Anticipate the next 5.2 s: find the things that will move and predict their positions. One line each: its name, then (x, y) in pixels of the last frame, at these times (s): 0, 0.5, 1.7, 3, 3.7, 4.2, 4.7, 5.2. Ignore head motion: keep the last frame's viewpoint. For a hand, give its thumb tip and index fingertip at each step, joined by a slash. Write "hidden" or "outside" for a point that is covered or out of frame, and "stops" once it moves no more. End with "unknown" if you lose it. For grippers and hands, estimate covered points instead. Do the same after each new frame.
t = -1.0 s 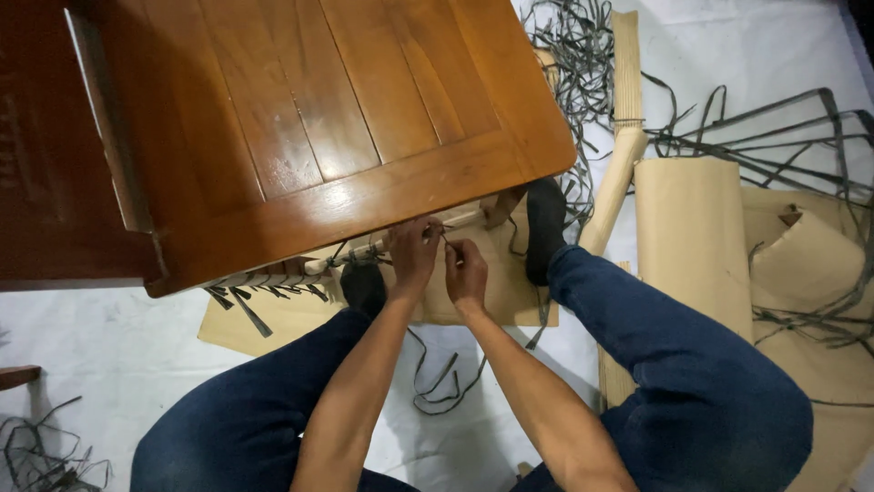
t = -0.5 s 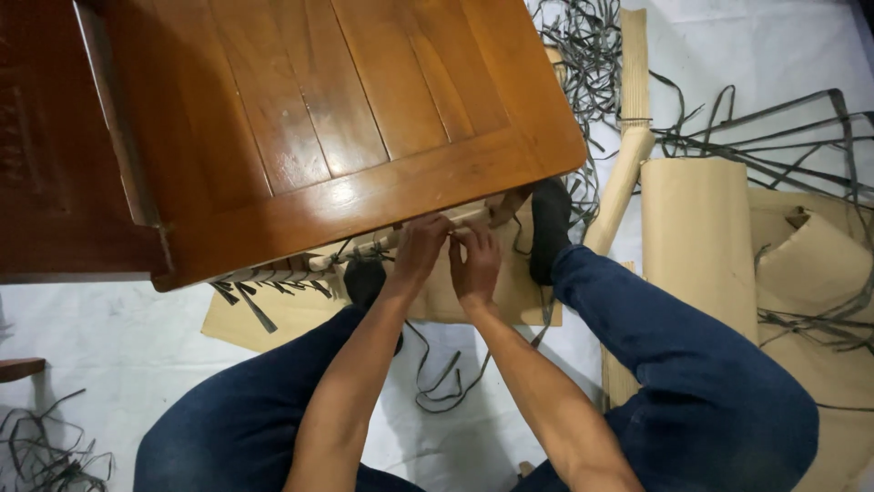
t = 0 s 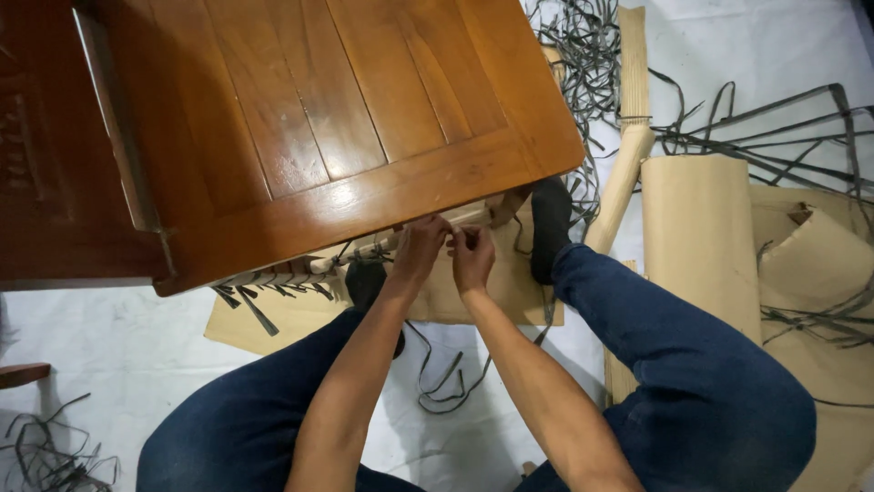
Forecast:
short black tie strip: (451, 231) (453, 232) (450, 229) (444, 190) (444, 190) (444, 190) hidden hidden
short black tie strip: (422, 369) (422, 369) (422, 369) (422, 369) (428, 387) (448, 345) (464, 248) (476, 243)
left hand: (446, 229)/(450, 226) (449, 233)/(451, 232) (447, 238)/(446, 234) (443, 283)/(439, 275) (454, 333)/(431, 320) (451, 278)/(452, 268) (432, 218)/(440, 217) (464, 215)/(458, 220)
right hand: (459, 229)/(461, 231) (458, 232)/(457, 236) (454, 235)/(451, 234) (479, 255)/(482, 253) (467, 309)/(468, 306) (469, 295)/(460, 295) (479, 254)/(474, 255) (469, 244)/(470, 237)

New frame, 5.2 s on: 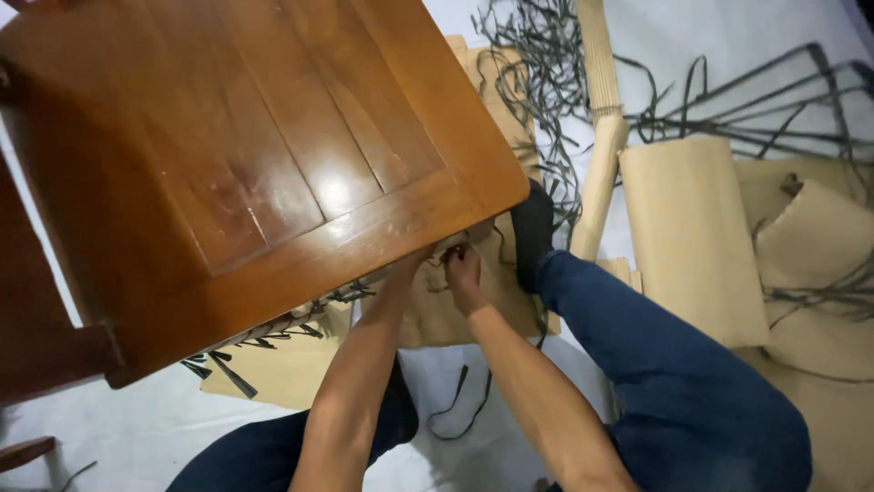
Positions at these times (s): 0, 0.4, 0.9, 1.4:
left hand: (443, 225)/(438, 231) (422, 229)/(422, 236) (439, 217)/(442, 226) (426, 224)/(437, 234)
right hand: (453, 252)/(455, 244) (452, 257)/(449, 246) (457, 255)/(454, 255) (459, 259)/(454, 264)

